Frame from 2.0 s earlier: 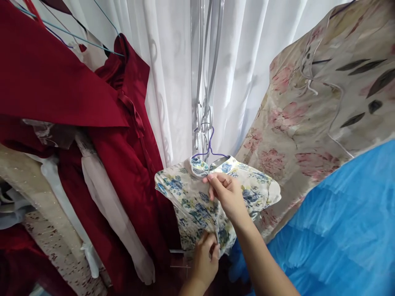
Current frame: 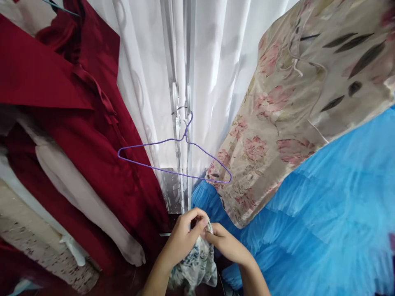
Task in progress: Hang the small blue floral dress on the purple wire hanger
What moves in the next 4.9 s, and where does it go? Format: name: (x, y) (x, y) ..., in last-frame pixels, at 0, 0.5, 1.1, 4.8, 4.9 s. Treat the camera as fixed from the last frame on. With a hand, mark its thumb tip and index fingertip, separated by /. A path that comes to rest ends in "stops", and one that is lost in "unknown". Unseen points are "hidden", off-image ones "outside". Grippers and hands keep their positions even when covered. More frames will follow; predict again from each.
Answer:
small blue floral dress: (195, 263) (176, 240) (152, 199) (173, 210) (174, 207)
left hand: (209, 222)/(211, 224) (159, 247)/(165, 233) (107, 156)/(116, 152) (153, 225)/(168, 218) (152, 231)/(167, 221)
right hand: (199, 231)/(202, 243) (188, 211)/(198, 220) (186, 176)/(192, 186) (197, 231)/(192, 236) (188, 218)/(189, 225)

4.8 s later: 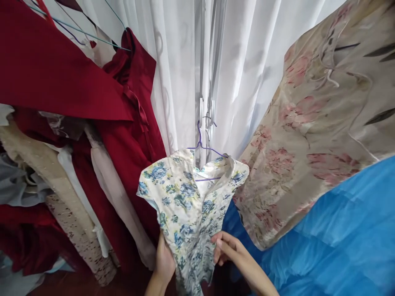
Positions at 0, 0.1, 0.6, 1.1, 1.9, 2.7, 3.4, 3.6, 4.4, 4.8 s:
small blue floral dress: (193, 214) (193, 211) (191, 202) (196, 207) (202, 209) (199, 199) (193, 200) (192, 202) (200, 192) (194, 223)
left hand: (174, 225)/(186, 221) (173, 230)/(185, 224) (183, 235)/(187, 226) (185, 236)/(191, 227) (195, 235)/(187, 224) (202, 236)/(203, 237) (194, 226)/(198, 227) (191, 187)/(194, 177) (143, 162)/(142, 167) (176, 194)/(179, 196)
right hand: (216, 238)/(210, 243) (207, 224)/(207, 231) (198, 215)/(200, 224) (207, 217)/(209, 228) (212, 228)/(213, 236) (208, 202)/(209, 211) (203, 164)/(202, 169) (205, 167)/(205, 171) (194, 196)/(198, 203) (203, 239)/(206, 239)

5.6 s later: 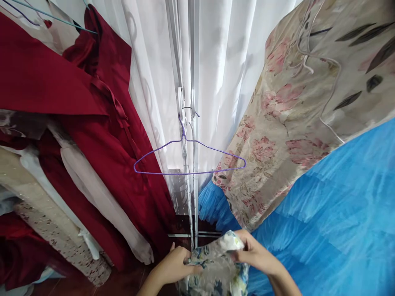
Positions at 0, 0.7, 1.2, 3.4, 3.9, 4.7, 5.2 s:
small blue floral dress: (216, 267) (208, 207) (183, 195) (177, 222) (183, 208) (181, 214) (178, 202)
purple wire hanger: (188, 155) (188, 155) (188, 155) (184, 150) (192, 148) stops
right hand: (231, 256)/(234, 255) (219, 147)/(217, 146) (212, 154)/(211, 154) (227, 168)/(221, 171) (224, 208)/(217, 210) (190, 214)/(191, 217) (186, 212)/(189, 223)

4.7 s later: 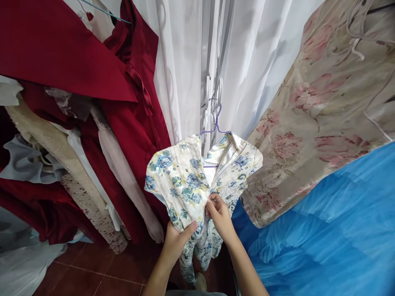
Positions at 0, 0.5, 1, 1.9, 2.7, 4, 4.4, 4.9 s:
small blue floral dress: (199, 197) (196, 187) (201, 186) (203, 182) (199, 171) (215, 223) (238, 238) (223, 210)
left hand: (196, 222)/(194, 209) (197, 214)/(196, 204) (176, 191)/(171, 187) (209, 201)/(209, 205) (193, 158)/(195, 147) (229, 195)/(234, 196) (213, 230)/(219, 230) (180, 187)/(185, 192)
right hand: (207, 198)/(207, 202) (203, 197)/(205, 207) (211, 195)/(209, 205) (216, 169)/(214, 178) (211, 142)/(208, 150) (242, 195)/(214, 200) (239, 227)/(235, 217) (240, 155)/(234, 153)

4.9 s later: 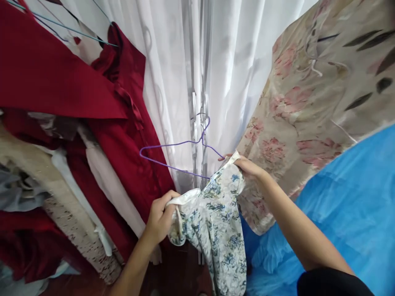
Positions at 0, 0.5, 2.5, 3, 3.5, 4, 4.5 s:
small blue floral dress: (219, 222) (200, 187) hidden (194, 198) (193, 196) (205, 197) (202, 207)
left hand: (174, 202)/(179, 207) (149, 158)/(154, 155) unknown
right hand: (231, 164)/(226, 162) (232, 159)/(224, 155) (252, 257)/(233, 250) (196, 207)/(199, 219) (194, 220)/(192, 231) (207, 165)/(208, 176) (204, 165)/(202, 173)

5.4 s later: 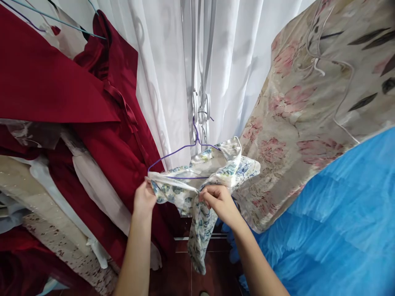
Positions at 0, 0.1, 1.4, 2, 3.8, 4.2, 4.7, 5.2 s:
small blue floral dress: (205, 193) (206, 205) (258, 235) (205, 189) (212, 230) (201, 214) (201, 209) (215, 211)
purple wire hanger: (193, 159) (193, 159) (193, 159) (193, 159) (196, 152) (202, 157) stops
left hand: (148, 174)/(149, 178) (159, 186)/(160, 188) (215, 217)/(207, 219) (147, 163)/(151, 159) unknown
right hand: (204, 195)/(202, 203) (208, 203)/(207, 212) (249, 155)/(252, 158) (240, 159)/(235, 156) (256, 167)/(250, 173) (276, 187)/(266, 186) (210, 210)/(214, 221) (223, 228)/(228, 242)

